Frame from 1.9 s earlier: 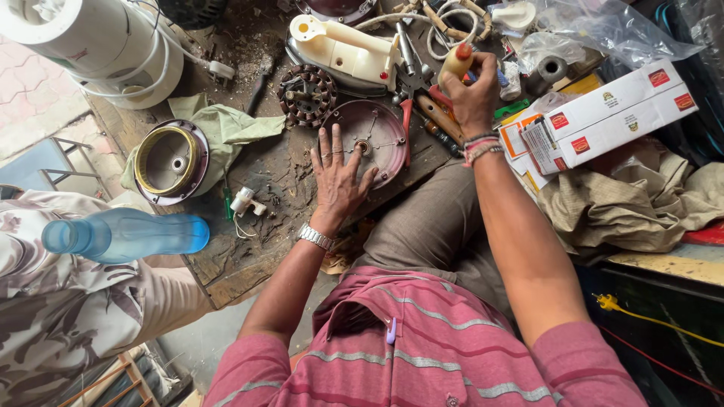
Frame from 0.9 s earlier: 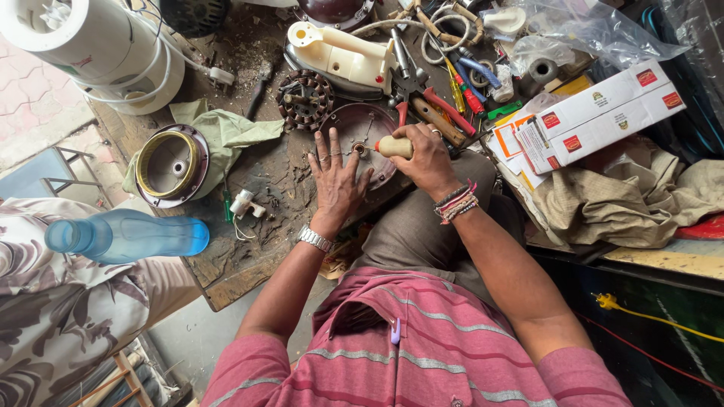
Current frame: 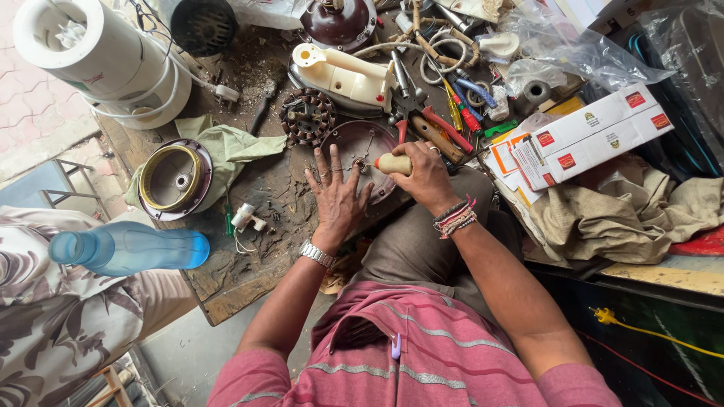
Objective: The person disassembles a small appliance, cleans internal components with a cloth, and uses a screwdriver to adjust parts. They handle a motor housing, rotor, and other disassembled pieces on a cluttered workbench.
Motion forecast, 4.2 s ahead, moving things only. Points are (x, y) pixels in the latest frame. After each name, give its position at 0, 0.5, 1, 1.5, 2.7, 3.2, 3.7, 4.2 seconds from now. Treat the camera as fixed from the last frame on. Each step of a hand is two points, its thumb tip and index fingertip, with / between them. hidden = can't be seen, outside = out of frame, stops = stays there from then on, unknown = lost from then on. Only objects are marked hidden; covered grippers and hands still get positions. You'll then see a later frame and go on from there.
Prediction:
small oil bottle with red nozzle: (394, 164) (470, 93) (444, 95) stops
beige wiping cloth: (622, 217) (622, 217) (622, 217) (622, 217) (622, 217) (622, 217) (620, 218) (426, 227)
left hand: (371, 186)/(358, 162) (379, 193)/(357, 162) (376, 189)/(358, 162) (375, 188)/(357, 162) (373, 193)/(361, 168) (284, 146)/(329, 138) (307, 146)/(359, 147) (410, 241)/(419, 232)
right hand: (389, 175)/(397, 153) (456, 108)/(481, 85) (430, 126)/(441, 109) (378, 204)/(380, 185) (380, 205)/(385, 190) (492, 190)/(506, 171) (612, 249)/(611, 233) (415, 255)/(412, 233)

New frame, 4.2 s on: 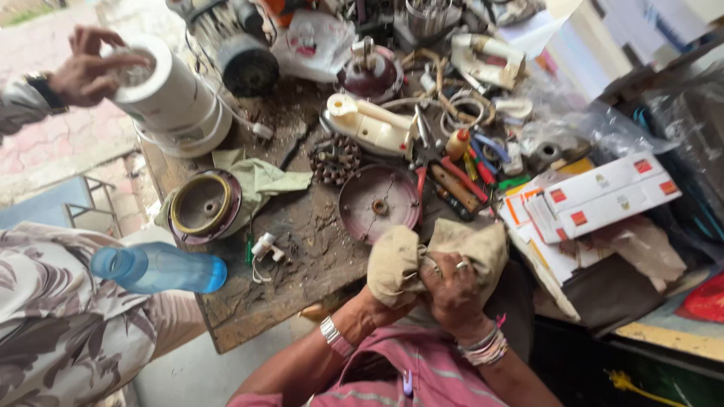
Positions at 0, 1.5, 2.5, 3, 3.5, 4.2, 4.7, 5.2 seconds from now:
beige wiping cloth: (436, 258) (523, 271) (485, 248) (472, 270) (520, 274) (658, 267) stops
left hand: (417, 273)/(426, 266) (435, 253)/(474, 269) (486, 292)/(498, 299) (474, 290)/(488, 281) (444, 288)/(468, 280) (325, 182)/(317, 171) (328, 154)/(322, 153) (330, 153)/(322, 155)
right hand: (421, 288)/(420, 265) (504, 279)/(518, 260) (488, 309)/(492, 272) (484, 296)/(475, 274) (541, 289)/(535, 277) (433, 247)/(433, 244) (430, 255)/(433, 250) (402, 239)/(400, 245)

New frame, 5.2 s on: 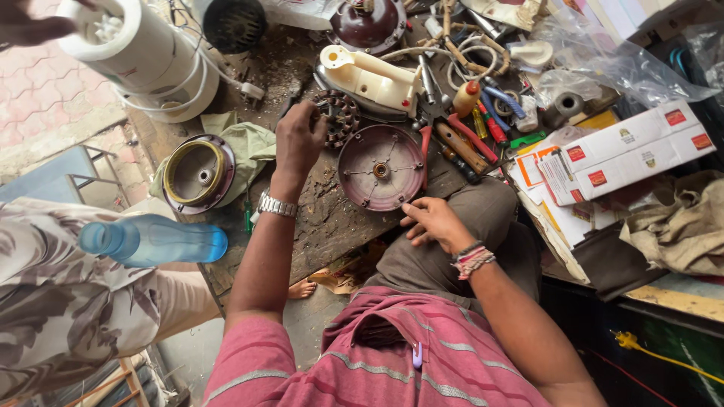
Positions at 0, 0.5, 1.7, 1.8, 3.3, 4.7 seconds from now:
round maroon motor cover: (381, 167) (382, 168) (487, 27) (479, 43) stops
copper-wound motor stator with shaft: (335, 118) (337, 116) (396, 171) (395, 170) (392, 182) (372, 187)
small yellow screwdriver: (478, 122) (478, 122) (478, 122) (478, 122) (424, 157) (403, 166)
left hand: (322, 116)/(314, 119) (325, 117)/(314, 113) (387, 172)/(386, 159) (388, 171)/(387, 158) (396, 148)/(401, 159) (376, 155)/(372, 164)
right hand: (406, 205)/(405, 211) (405, 194)/(402, 202) (516, 59)/(509, 71) (515, 70)/(512, 81) (418, 160)/(422, 141) (398, 168)/(400, 157)

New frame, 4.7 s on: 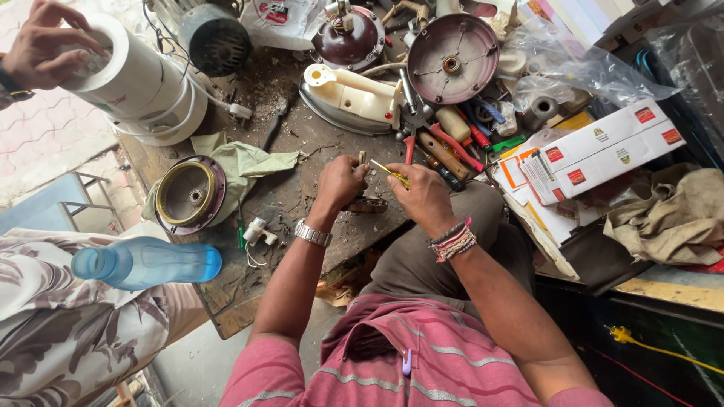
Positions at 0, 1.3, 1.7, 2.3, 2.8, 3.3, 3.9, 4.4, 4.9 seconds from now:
copper-wound motor stator with shaft: (364, 197) (373, 198) (371, 199) (380, 196) (381, 199) (376, 194) (377, 197) stops
small yellow screwdriver: (395, 175) (382, 171) (374, 164) (377, 159) (381, 158) (383, 163) (482, 108) hidden hidden
right hand: (389, 178)/(391, 166) (387, 176)/(385, 168) (378, 176)/(382, 167) (378, 168)/(378, 156) (388, 160)/(386, 150) (379, 171)/(384, 153) (476, 119)/(484, 108) (585, 8)/(581, 19) unknown

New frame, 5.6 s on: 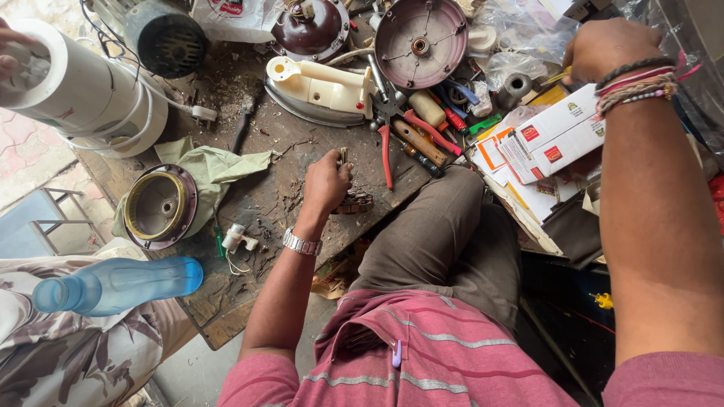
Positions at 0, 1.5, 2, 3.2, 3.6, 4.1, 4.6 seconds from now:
copper-wound motor stator with shaft: (353, 197) (347, 198) (354, 197) (346, 199) (377, 219) (361, 211) (360, 212)
small yellow screwdriver: (559, 77) (344, 156) (353, 152) (343, 156) (374, 120) (374, 148) (363, 151)
left hand: (349, 163)/(345, 163) (345, 164)/(338, 165) (345, 164)/(339, 165) (344, 163)/(336, 167) (371, 185)/(370, 177) (360, 178)/(354, 169) (363, 181)/(358, 167)
right hand: (570, 85)/(570, 65) (352, 169)/(356, 159) (353, 156)/(350, 148) (352, 179)/(353, 157) (374, 138)/(378, 116) (366, 163)/(365, 156) (368, 165)/(366, 156)

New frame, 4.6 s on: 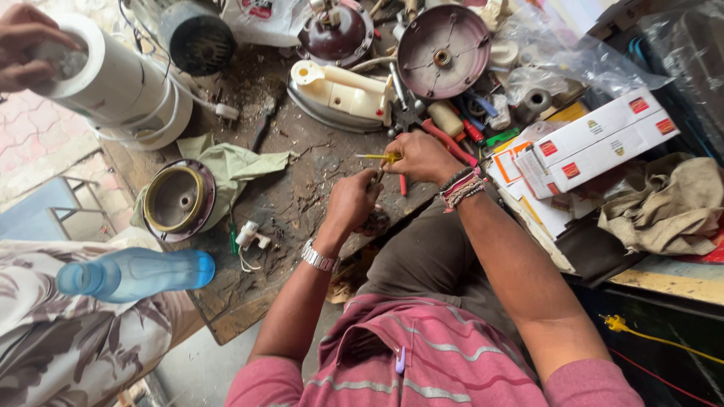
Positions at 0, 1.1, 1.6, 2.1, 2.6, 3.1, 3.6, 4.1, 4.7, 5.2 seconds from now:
copper-wound motor stator with shaft: (376, 217) (364, 202) (367, 202) (370, 202) (367, 198) (374, 205) stops
small yellow screwdriver: (382, 157) (381, 171) (380, 164) (379, 156) (378, 149) (385, 147) (378, 159) (375, 170) (365, 159) (365, 157)
left hand: (380, 186)/(376, 173) (363, 169)/(359, 170) (365, 167)/(357, 166) (361, 168)/(358, 166) (363, 163)/(355, 162) (373, 172)/(363, 170) (371, 170)/(361, 170) stops
right hand: (387, 171)/(385, 162) (379, 174)/(381, 164) (375, 153)/(379, 153) (378, 152)/(382, 155) (381, 153)/(387, 142) (385, 155)/(387, 145) (382, 169)/(386, 162) (372, 174)/(373, 160) (375, 160)/(375, 150) (379, 159)/(376, 153)

